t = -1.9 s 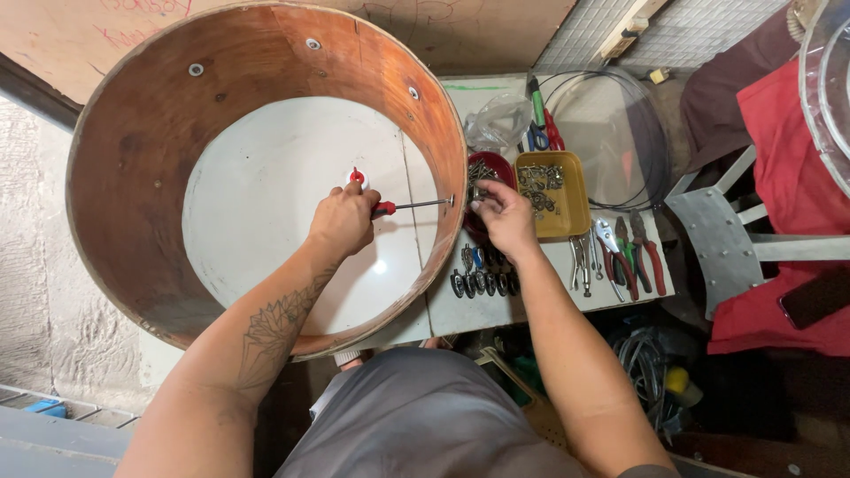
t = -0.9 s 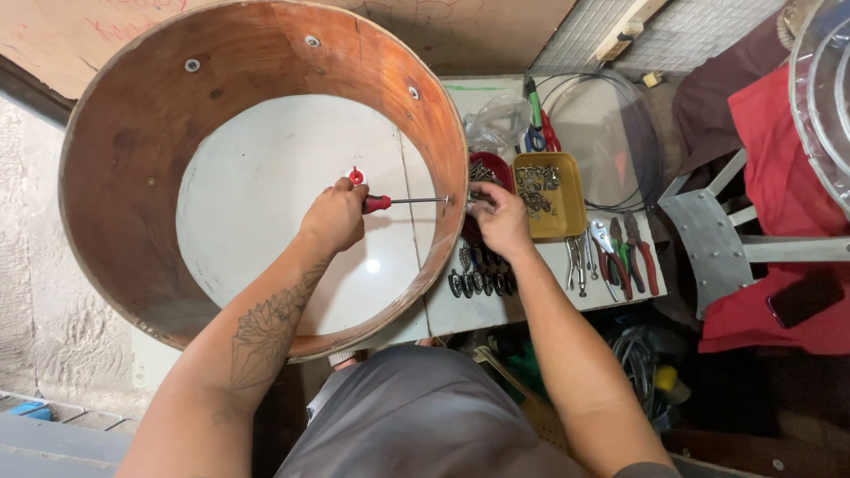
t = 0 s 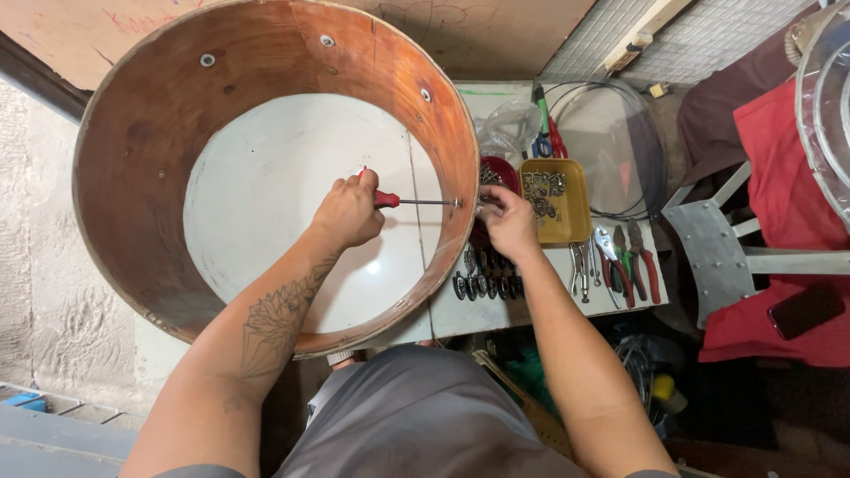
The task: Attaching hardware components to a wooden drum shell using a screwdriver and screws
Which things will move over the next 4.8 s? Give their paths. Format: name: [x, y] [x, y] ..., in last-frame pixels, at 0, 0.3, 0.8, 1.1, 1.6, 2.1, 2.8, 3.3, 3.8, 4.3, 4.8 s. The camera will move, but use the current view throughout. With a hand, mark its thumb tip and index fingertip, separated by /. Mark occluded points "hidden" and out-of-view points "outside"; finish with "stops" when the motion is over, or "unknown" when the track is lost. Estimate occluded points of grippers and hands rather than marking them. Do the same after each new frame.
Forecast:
left hand: [374, 215]/[371, 193] [372, 214]/[370, 190] [382, 221]/[373, 193] [375, 225]/[373, 196] [375, 220]/[372, 191] [368, 210]/[371, 188] [357, 208]/[364, 191] [368, 217]/[367, 195] stops

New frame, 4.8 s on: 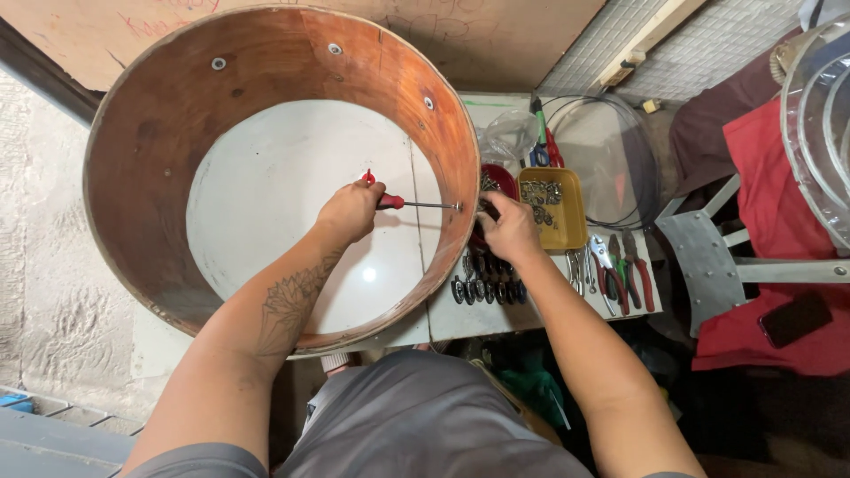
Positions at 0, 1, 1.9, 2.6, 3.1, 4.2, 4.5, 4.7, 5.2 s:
left hand: [370, 216]/[379, 197] [387, 228]/[396, 223] [364, 215]/[373, 196] [368, 219]/[368, 197] [365, 216]/[370, 207] [375, 219]/[373, 203] [376, 227]/[369, 200] [381, 224]/[369, 198] [364, 218]/[367, 206]

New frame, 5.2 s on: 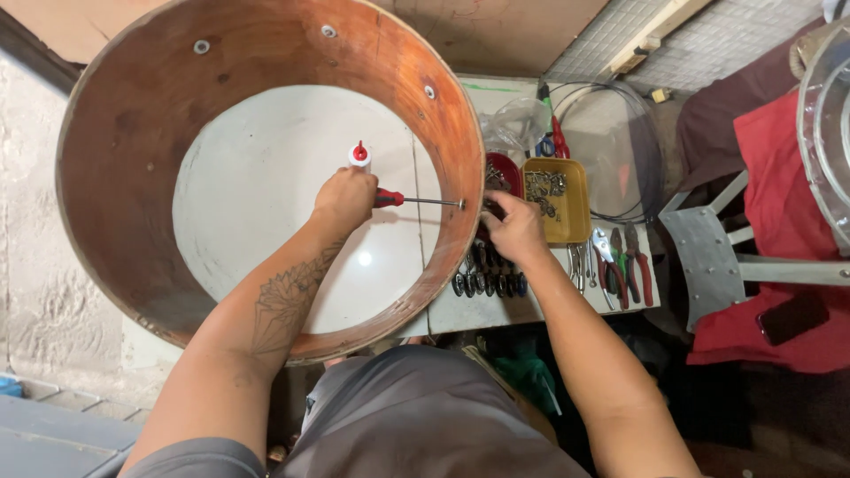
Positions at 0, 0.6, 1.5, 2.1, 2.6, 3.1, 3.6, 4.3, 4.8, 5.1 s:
left hand: [361, 207]/[364, 194] [381, 222]/[361, 187] [369, 213]/[369, 194] [379, 221]/[368, 186] [380, 213]/[368, 189] [364, 209]/[368, 186] [369, 213]/[366, 191] [363, 218]/[366, 204] [381, 235]/[369, 199] [363, 220]/[367, 205]

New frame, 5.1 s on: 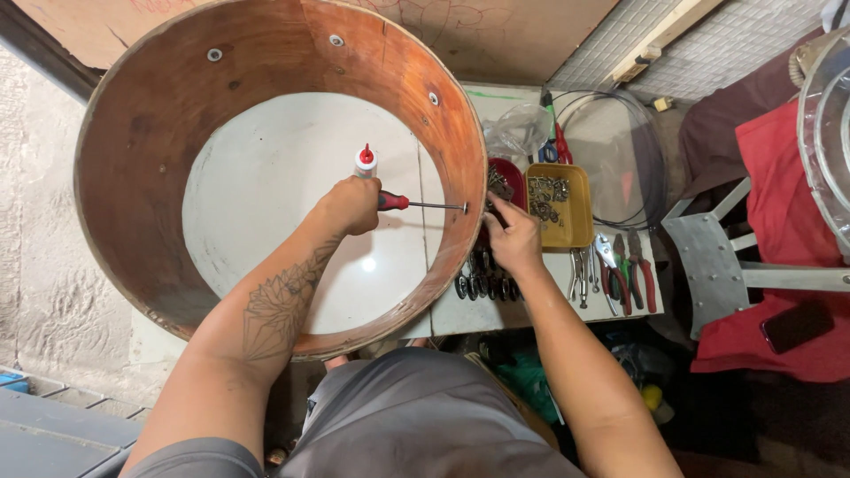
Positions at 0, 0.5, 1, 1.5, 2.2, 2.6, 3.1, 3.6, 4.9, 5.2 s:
left hand: [368, 219]/[373, 204] [364, 215]/[368, 190] [373, 211]/[373, 192] [370, 207]/[371, 190] [371, 211]/[371, 193] [383, 217]/[372, 195] [388, 219]/[371, 188] [381, 205]/[374, 192] [371, 199]/[377, 191] [385, 218]/[379, 185]

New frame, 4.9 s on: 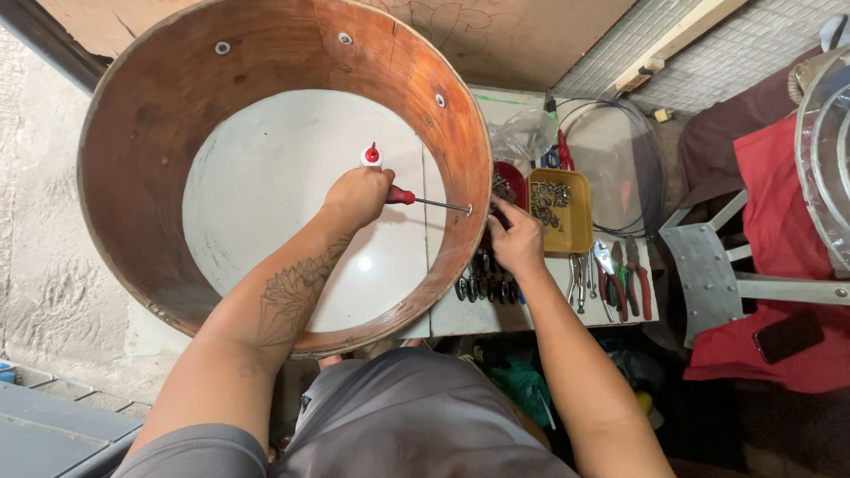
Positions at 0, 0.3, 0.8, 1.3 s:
left hand: [375, 200]/[381, 191] [388, 219]/[383, 186] [377, 199]/[384, 188] [375, 209]/[385, 197]

